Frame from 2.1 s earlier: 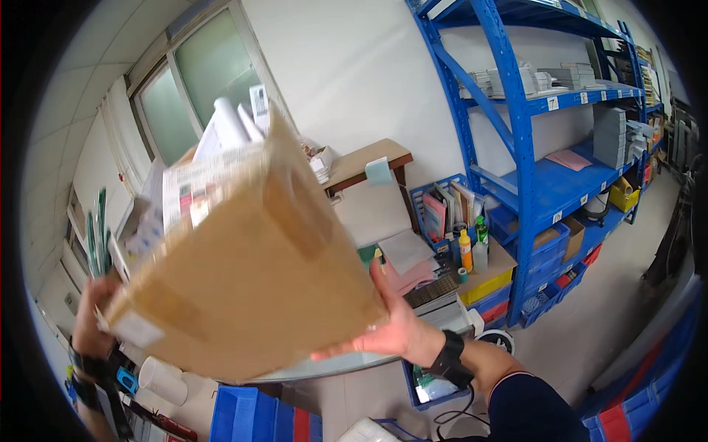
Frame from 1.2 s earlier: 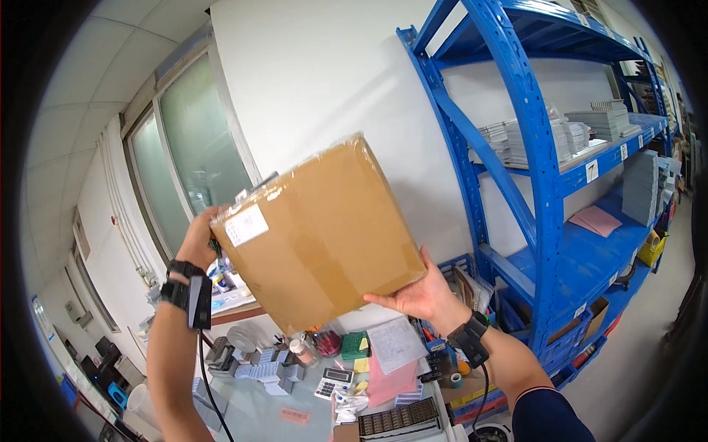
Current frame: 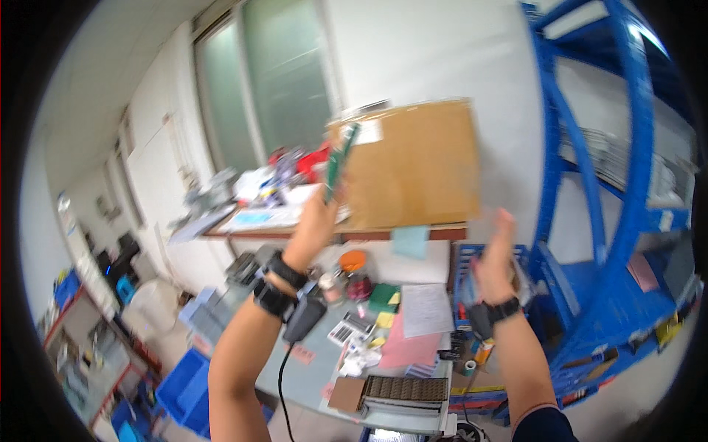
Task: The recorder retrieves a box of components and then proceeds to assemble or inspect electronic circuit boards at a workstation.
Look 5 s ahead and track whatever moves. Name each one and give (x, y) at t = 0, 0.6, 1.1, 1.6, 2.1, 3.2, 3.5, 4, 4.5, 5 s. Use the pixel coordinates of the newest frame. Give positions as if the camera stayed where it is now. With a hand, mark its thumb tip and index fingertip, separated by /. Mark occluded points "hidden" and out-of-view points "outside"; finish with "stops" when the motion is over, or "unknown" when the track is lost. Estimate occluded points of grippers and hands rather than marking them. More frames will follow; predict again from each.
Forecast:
bundle of green pens: (338, 164) outside hidden hidden hidden hidden hidden hidden hidden hidden
left hand: (372, 194)/(368, 186) outside unknown
right hand: (523, 229)/(520, 216) outside unknown

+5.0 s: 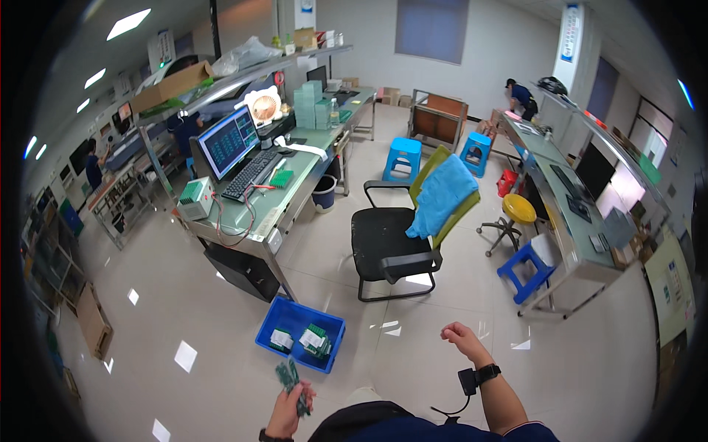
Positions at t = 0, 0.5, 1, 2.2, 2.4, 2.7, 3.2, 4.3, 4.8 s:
bundle of green pens: (293, 386) (380, 233) (359, 180) (274, 151) (276, 145) (297, 129) (340, 139) (353, 153) (353, 154)
metal desk drawer: hidden (340, 140) (340, 140) (340, 140) (340, 140) (340, 140) (343, 137) (345, 115) (345, 115)
left hand: (299, 386)/(307, 385) (384, 235)/(393, 246) (362, 186)/(369, 194) (281, 152)/(284, 156) (284, 148)/(284, 149) (304, 130)/(306, 131) (340, 137)/(337, 143) (355, 152)/(356, 157) (356, 153)/(356, 158)
right hand: (446, 331)/(443, 332) (392, 212)/(381, 204) (358, 167)/(351, 168) (324, 130)/(322, 135) (347, 137)/(345, 139) (350, 152)/(351, 154) (345, 154)/(346, 157) (354, 140)/(352, 142) (348, 145)/(347, 150)

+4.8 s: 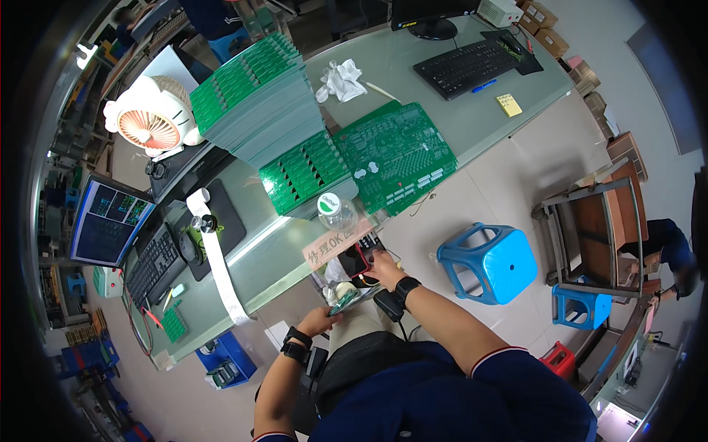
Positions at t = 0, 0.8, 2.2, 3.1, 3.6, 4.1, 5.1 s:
bundle of green pens: (344, 302) (345, 301) (335, 315) (335, 282) (305, 297) hidden hidden
single wrapped green pen: hidden hidden hidden hidden outside (294, 31) (275, 62)
small black and white pen box: (371, 244) (371, 248) (358, 308) (318, 268) (308, 274) (273, 254) hidden
left hand: (342, 317)/(336, 321) (342, 316)/(336, 322) (351, 326)/(336, 298) (343, 301)/(324, 265) (314, 312)/(296, 297) (289, 298)/(281, 275) (282, 307)/(271, 284)
right hand: (370, 250)/(367, 251) (369, 247)/(372, 251) (381, 295)/(368, 284) (328, 276)/(300, 270) outside (325, 9)/(327, 7) (296, 43)/(291, 29)

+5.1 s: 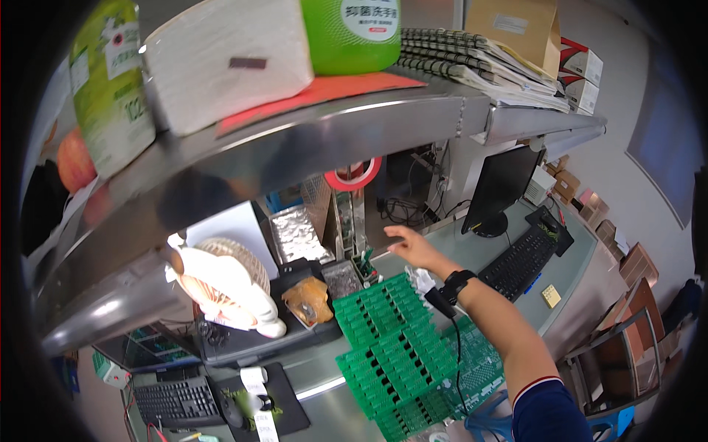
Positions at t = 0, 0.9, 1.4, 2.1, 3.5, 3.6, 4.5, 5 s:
right hand: (391, 249)/(385, 229) outside outside outside outside outside outside outside

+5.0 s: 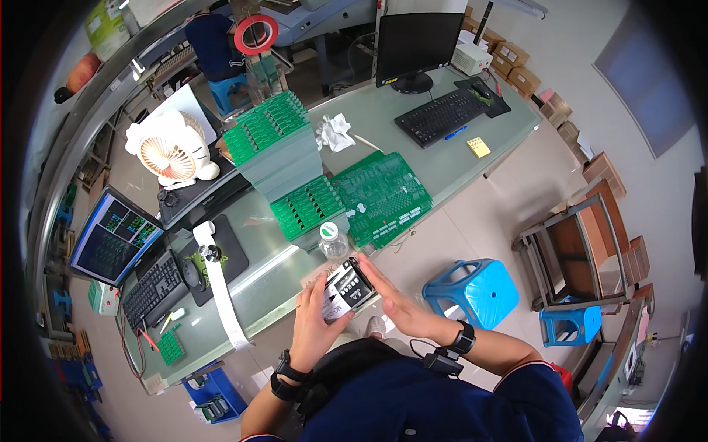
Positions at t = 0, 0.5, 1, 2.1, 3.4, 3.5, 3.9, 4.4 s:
small black and white pen box: (347, 290) (381, 319) (398, 294) (360, 280) (356, 278) (355, 278) (353, 283) (355, 276)
left hand: (348, 316)/(324, 275) (367, 336)/(363, 304) (339, 298)/(339, 298) (322, 295)/(328, 295) (327, 287)/(331, 282) (328, 286)/(332, 280) (344, 305)/(343, 298) (344, 310)/(341, 304)
right hand: (387, 301)/(367, 261) (387, 316)/(387, 304) (417, 295)/(418, 292) (356, 277)/(370, 275) (361, 288)/(362, 280) (362, 286)/(364, 278) (352, 300)/(359, 293) (361, 291)/(359, 286)

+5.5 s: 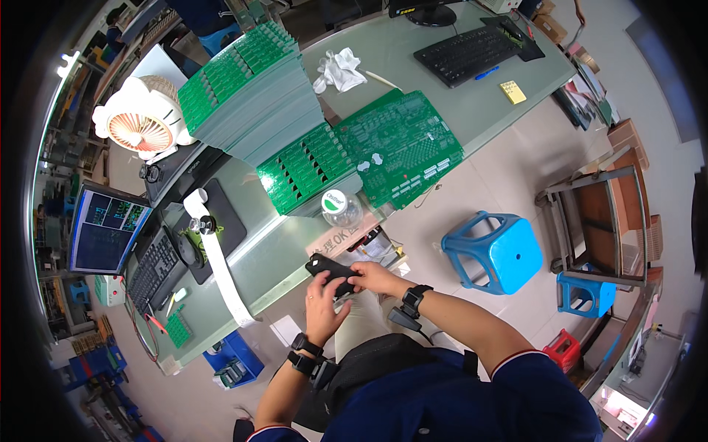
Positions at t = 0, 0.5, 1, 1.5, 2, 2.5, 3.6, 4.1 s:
metal desk drawer: (366, 259) (366, 259) (360, 266) (361, 273) (365, 280) (367, 280) stops
small black pouch: (332, 273) (342, 281) (331, 298) (333, 336) (367, 301) (369, 299) (363, 257) (377, 262)
left hand: (342, 298)/(333, 279) (343, 286)/(338, 273) (317, 292)/(317, 287) (327, 333)/(326, 327) (365, 288)/(359, 283) (360, 288)/(354, 283) (350, 263)/(343, 261) (366, 270)/(355, 265)
right hand: (349, 280)/(350, 278) (344, 279)/(342, 279) (369, 283)/(366, 282) (379, 291)/(376, 291) (391, 302)/(386, 305) (390, 306)/(386, 306) (399, 304)/(397, 305) (398, 307)/(393, 308)

